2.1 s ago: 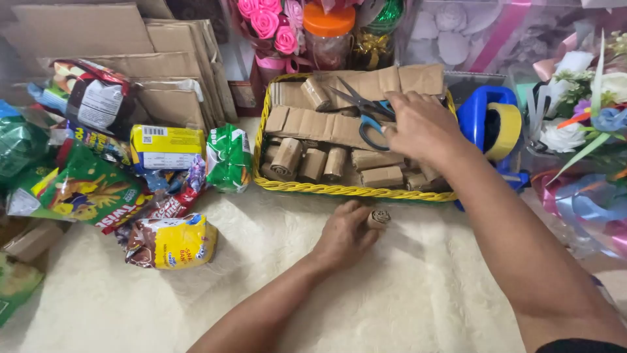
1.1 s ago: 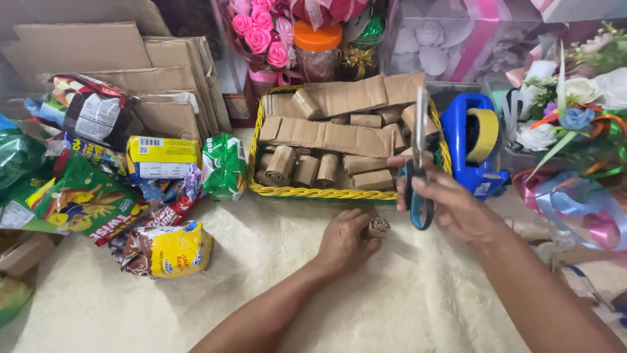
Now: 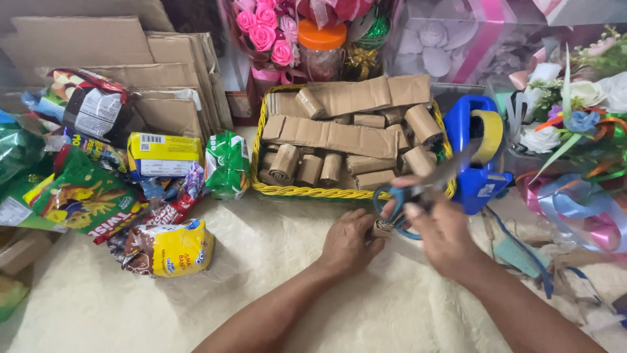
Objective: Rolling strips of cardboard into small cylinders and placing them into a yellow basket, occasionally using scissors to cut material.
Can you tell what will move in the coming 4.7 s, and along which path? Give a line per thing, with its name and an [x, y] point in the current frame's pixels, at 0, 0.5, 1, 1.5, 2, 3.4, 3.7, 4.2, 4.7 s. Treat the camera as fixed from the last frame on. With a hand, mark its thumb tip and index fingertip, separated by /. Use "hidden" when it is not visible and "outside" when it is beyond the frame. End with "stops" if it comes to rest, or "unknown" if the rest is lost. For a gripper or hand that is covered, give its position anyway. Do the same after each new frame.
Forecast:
blue-handled scissors: [416, 196] [407, 192] [447, 188] [404, 195] [361, 136] [378, 134] stops
left hand: [382, 239]/[371, 235] [381, 239]/[371, 235] [385, 237]/[375, 231] [383, 238]/[373, 234] [379, 238]/[374, 228] [385, 240]/[372, 236] [397, 253]/[380, 249] [402, 253]/[402, 246] [397, 256]/[400, 242]
right hand: [407, 207]/[394, 187] [403, 206]/[391, 184] [436, 197]/[422, 174] [392, 202]/[391, 196] [368, 153]/[374, 124] [403, 253]/[383, 205] [390, 237]/[382, 215] [390, 229]/[387, 222] [390, 237]/[384, 222]

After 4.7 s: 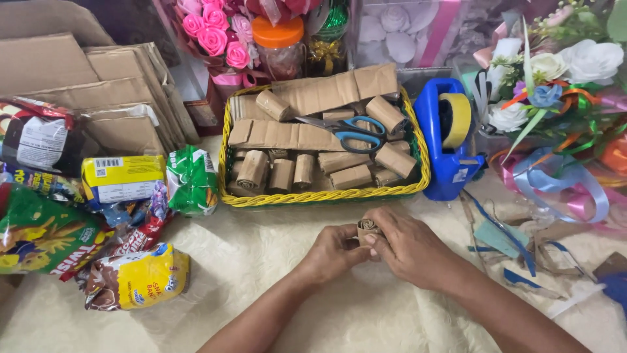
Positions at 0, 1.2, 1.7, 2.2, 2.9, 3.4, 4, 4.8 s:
rolled cardboard cylinder: [368, 232] [391, 231] [391, 231] [390, 230] [391, 230] [375, 220] [372, 221] [367, 213]
left hand: [379, 252]/[381, 237] [400, 251]/[400, 241] [398, 252]/[399, 241] [396, 250]/[398, 239] [397, 247]/[400, 236] [382, 232]/[382, 235] [379, 234]/[368, 239] [375, 218]/[366, 209]
right hand: [367, 235]/[361, 220] [471, 142]/[469, 154] [466, 173]/[467, 181] [462, 171]/[468, 191] [465, 176]/[471, 191] [418, 224]/[432, 236] [395, 224]/[401, 227] [386, 224]/[391, 224]

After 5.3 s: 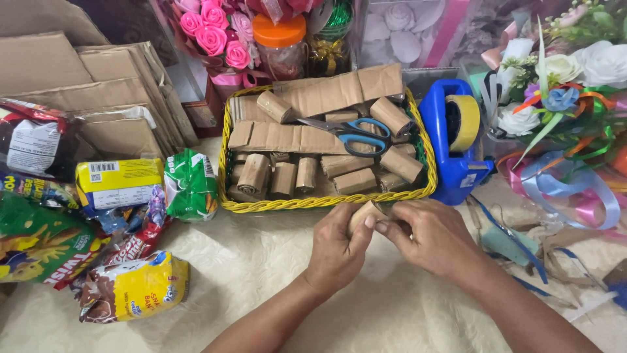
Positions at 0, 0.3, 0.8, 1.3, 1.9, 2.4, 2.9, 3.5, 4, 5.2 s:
rolled cardboard cylinder: [365, 219] [376, 233] [384, 250] [405, 234] [392, 251] [388, 248] [387, 250] stops
left hand: [368, 218]/[364, 222] [373, 223]/[384, 242] [386, 230]/[380, 263] [404, 228]/[387, 269] [465, 147]/[447, 155] [469, 174]/[468, 149] [464, 177]/[465, 149] [461, 176]/[459, 155] [465, 178]/[459, 154] [462, 176]/[466, 156]
right hand: [374, 224]/[407, 236] [387, 241]/[404, 231] [397, 243]/[379, 233] [407, 227]/[396, 227] [378, 261]/[383, 250] [376, 262]/[387, 253] [375, 263]/[383, 250] [379, 260]/[382, 254] [375, 261]/[380, 254] [377, 261]/[377, 251]

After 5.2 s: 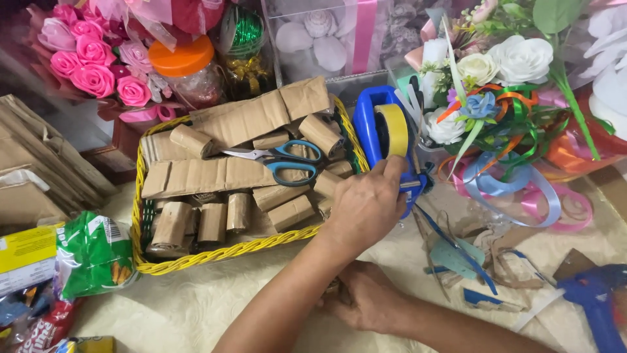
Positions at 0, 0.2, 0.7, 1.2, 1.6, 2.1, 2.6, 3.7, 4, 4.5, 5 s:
rolled cardboard cylinder: [335, 289] [334, 290] [332, 286] [331, 286] [333, 287] [331, 285] [335, 281] [336, 250] [329, 255] stops
left hand: [399, 194]/[399, 172] [402, 195]/[398, 170] [400, 195]/[398, 165] [397, 195]/[401, 163] [404, 193]/[400, 162] [387, 188]/[390, 151] [356, 169]/[377, 167] [337, 292]/[331, 226] [330, 283]/[322, 227] [328, 283]/[319, 220] [330, 290]/[319, 221]
right hand: [322, 300]/[323, 287] [324, 300]/[328, 290] [316, 301]/[331, 286] [319, 300]/[327, 282] [321, 300]/[325, 289] [320, 301]/[328, 285] [326, 282]/[325, 271] [353, 222]/[330, 197] [421, 158]/[427, 154] [404, 165]/[418, 177] [418, 157]/[417, 164]

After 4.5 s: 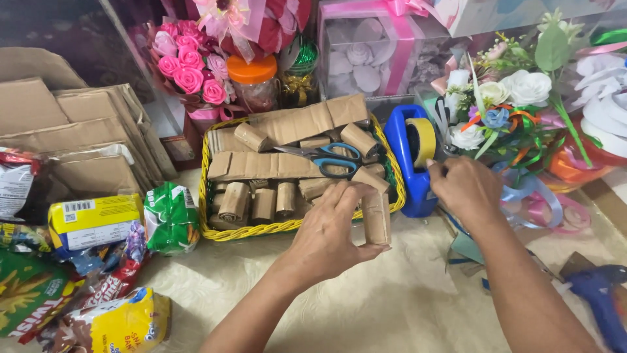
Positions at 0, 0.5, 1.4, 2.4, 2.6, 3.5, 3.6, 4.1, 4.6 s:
left hand: [376, 247]/[373, 192] [379, 252]/[374, 193] [387, 252]/[374, 202] [380, 254]/[375, 196] [380, 253]/[374, 195] [377, 250]/[374, 194] [382, 246]/[378, 192] [371, 251]/[390, 194] [369, 248]/[393, 192]
right hand: [433, 165]/[442, 179] [444, 160]/[441, 168] [442, 187]/[449, 202] [438, 188]/[437, 198] [434, 192]/[438, 199] [444, 212]/[444, 217] [448, 214]/[459, 227] [414, 261]/[426, 274] [387, 244]/[408, 251]

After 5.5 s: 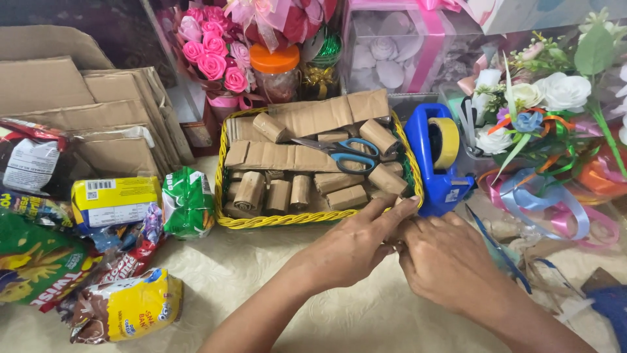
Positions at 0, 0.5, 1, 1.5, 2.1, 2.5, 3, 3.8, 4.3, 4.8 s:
rolled cardboard cylinder: [400, 218] [396, 213] [393, 211] [396, 209] [396, 217] [336, 181] [293, 173] [294, 184] stops
thin cardboard scrap: hidden hidden [388, 245] [388, 245] [382, 248] [379, 249] [455, 283] [467, 292] [463, 291] [483, 289]
left hand: [390, 244]/[415, 203] [381, 234]/[408, 197] [380, 233]/[407, 195] [393, 222]/[401, 181] [395, 244]/[396, 186] [338, 209]/[338, 156] [293, 195]/[297, 151] [294, 199]/[291, 167] [292, 198]/[289, 166] [289, 200]/[281, 176]
right hand: [404, 249]/[406, 238] [402, 241]/[403, 232] [396, 233]/[410, 233] [402, 227]/[409, 214] [392, 230]/[403, 228] [406, 249]/[382, 227] [479, 266]/[473, 265] [461, 240]/[447, 229] [451, 245]/[442, 231] [488, 249]/[488, 236]

